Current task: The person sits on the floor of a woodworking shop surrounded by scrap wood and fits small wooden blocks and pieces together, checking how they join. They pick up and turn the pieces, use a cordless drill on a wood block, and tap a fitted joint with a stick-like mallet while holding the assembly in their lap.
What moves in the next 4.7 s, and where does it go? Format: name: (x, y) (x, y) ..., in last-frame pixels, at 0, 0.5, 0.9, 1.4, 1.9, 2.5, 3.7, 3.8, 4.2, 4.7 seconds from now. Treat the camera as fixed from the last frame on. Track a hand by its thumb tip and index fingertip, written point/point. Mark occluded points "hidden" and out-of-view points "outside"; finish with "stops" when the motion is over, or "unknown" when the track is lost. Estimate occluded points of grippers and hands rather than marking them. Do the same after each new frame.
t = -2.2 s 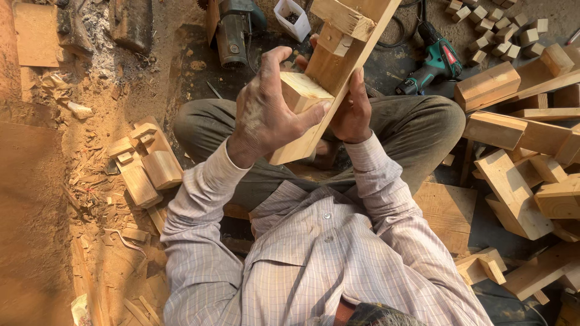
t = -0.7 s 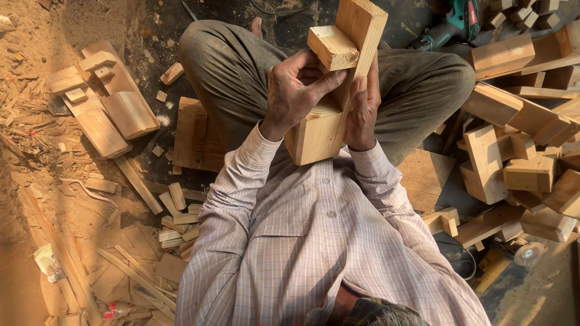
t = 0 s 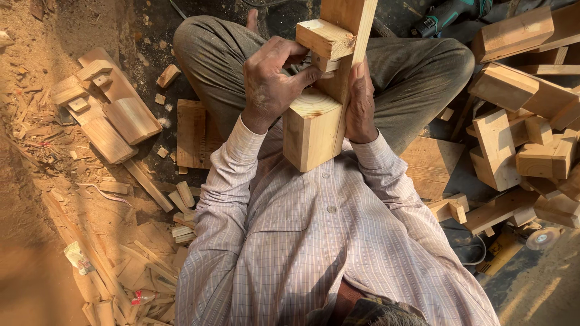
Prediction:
wooden plank assembly with attached blocks: (333, 81) (325, 89) (325, 97) (327, 102) (351, 105) (351, 103) (334, 93) stops
left hand: (323, 70)/(306, 51) (315, 75)/(305, 32) (327, 89)/(312, 33) (336, 83)/(317, 35) (336, 91)/(340, 41) (335, 92)/(339, 40) (338, 83)/(322, 65) (336, 85)/(324, 66) (332, 82)/(326, 60) (333, 80)/(326, 63)
right hand: (364, 70)/(350, 42) (355, 73)/(331, 54) (360, 74)/(320, 66) (363, 72)/(315, 70) (370, 83)/(321, 92) (367, 84)/(325, 78) (363, 87)/(356, 49) (359, 86)/(361, 44) (352, 81)/(361, 43) (353, 81)/(365, 46)

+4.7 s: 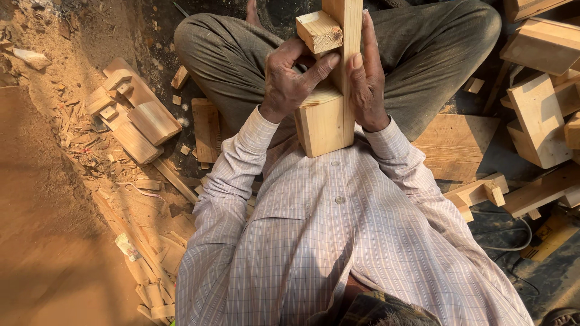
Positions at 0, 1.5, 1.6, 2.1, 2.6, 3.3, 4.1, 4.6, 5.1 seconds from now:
wooden plank assembly with attached blocks: (333, 74) (340, 77) (340, 77) (352, 75) (349, 72) (349, 73) (353, 71) (352, 69) (364, 68)
left hand: (333, 63)/(326, 45) (334, 68)/(333, 56) (340, 74)/(335, 60) (349, 69)/(341, 54) (349, 60)/(340, 51) (348, 62)/(339, 47) (345, 63)/(318, 2) (340, 54)/(319, 5) (353, 54)/(336, 12)
right hand: (357, 61)/(370, 20) (355, 79)/(386, 35) (361, 83)/(388, 36) (382, 66)/(384, 27) (379, 60)/(377, 24) (381, 55)/(373, 25) (389, 46)/(351, 36) (376, 46)/(371, 22) (373, 52)/(388, 11)

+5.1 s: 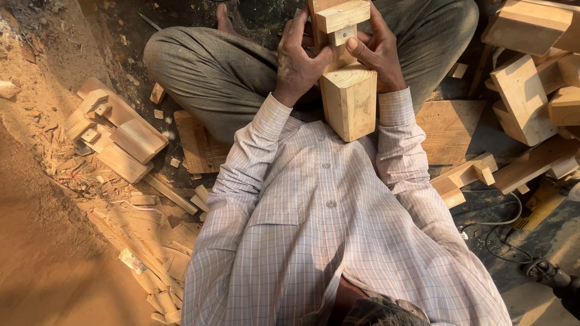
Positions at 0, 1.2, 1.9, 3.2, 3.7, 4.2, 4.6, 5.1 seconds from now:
wooden plank assembly with attached blocks: (343, 60) (354, 65) (354, 69) (356, 65) (340, 65) (323, 69) (320, 73) (320, 74)
left hand: (330, 46)/(308, 4) (350, 67)/(328, 15) (345, 73)/(333, 23) (353, 75)/outside (329, 68)/outside (306, 64)/(297, 13) (320, 61)/(283, 19) (308, 59)/(289, 29)
right hand: (349, 44)/outside (355, 54)/outside (347, 61)/outside (354, 58)/outside (352, 67)/outside (337, 72)/(371, 17) (326, 79)/(366, 32) (321, 84)/(358, 40)

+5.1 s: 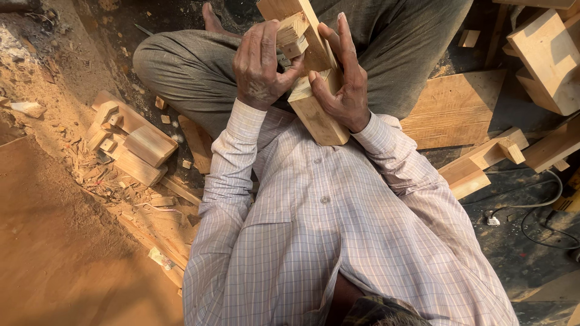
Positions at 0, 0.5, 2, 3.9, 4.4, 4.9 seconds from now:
wooden plank assembly with attached blocks: (312, 63) (318, 68) (319, 68) (291, 70) stops
left hand: (300, 49)/(274, 20) (307, 53)/(284, 18) (311, 54)/(291, 22) (285, 78)/(290, 54) (287, 79)/(292, 56) (285, 77)/(289, 51)
right hand: (314, 74)/(346, 21) (309, 82)/(346, 31) (312, 82)/(318, 53) unknown

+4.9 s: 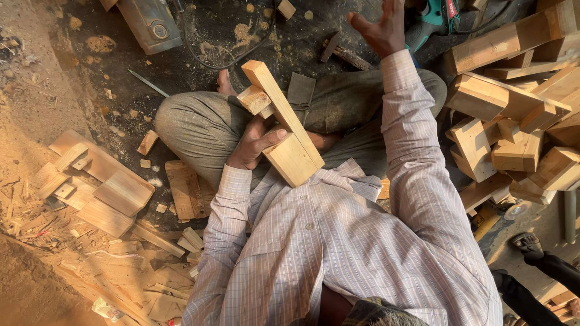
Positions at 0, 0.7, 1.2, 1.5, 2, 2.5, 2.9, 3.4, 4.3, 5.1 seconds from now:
wooden plank assembly with attached blocks: (282, 124) (278, 124) (281, 122) (282, 120) (281, 120) (281, 119) (282, 119) (282, 119) (283, 118) (290, 112)
left hand: (280, 134)/(278, 105) (282, 130)/(279, 109) (282, 126)/(281, 106) (284, 128)/(282, 104) (285, 127)/(281, 103) (283, 126)/(280, 102) (284, 126)/(281, 102) (284, 126)/(282, 100) (286, 127)/(281, 100) (287, 122)/(284, 111)

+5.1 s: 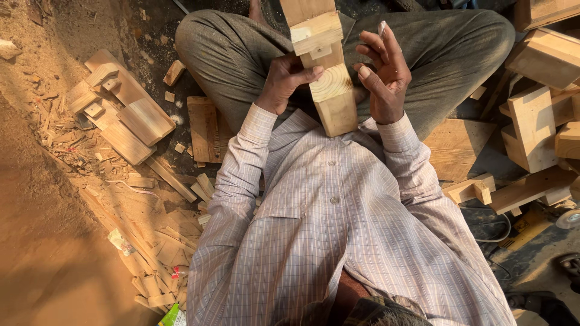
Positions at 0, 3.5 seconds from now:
wooden plank assembly with attached blocks: (324, 62) (312, 56)
left hand: (320, 72)/(318, 61) (306, 62)/(290, 22)
right hand: (363, 72)/(385, 28) outside

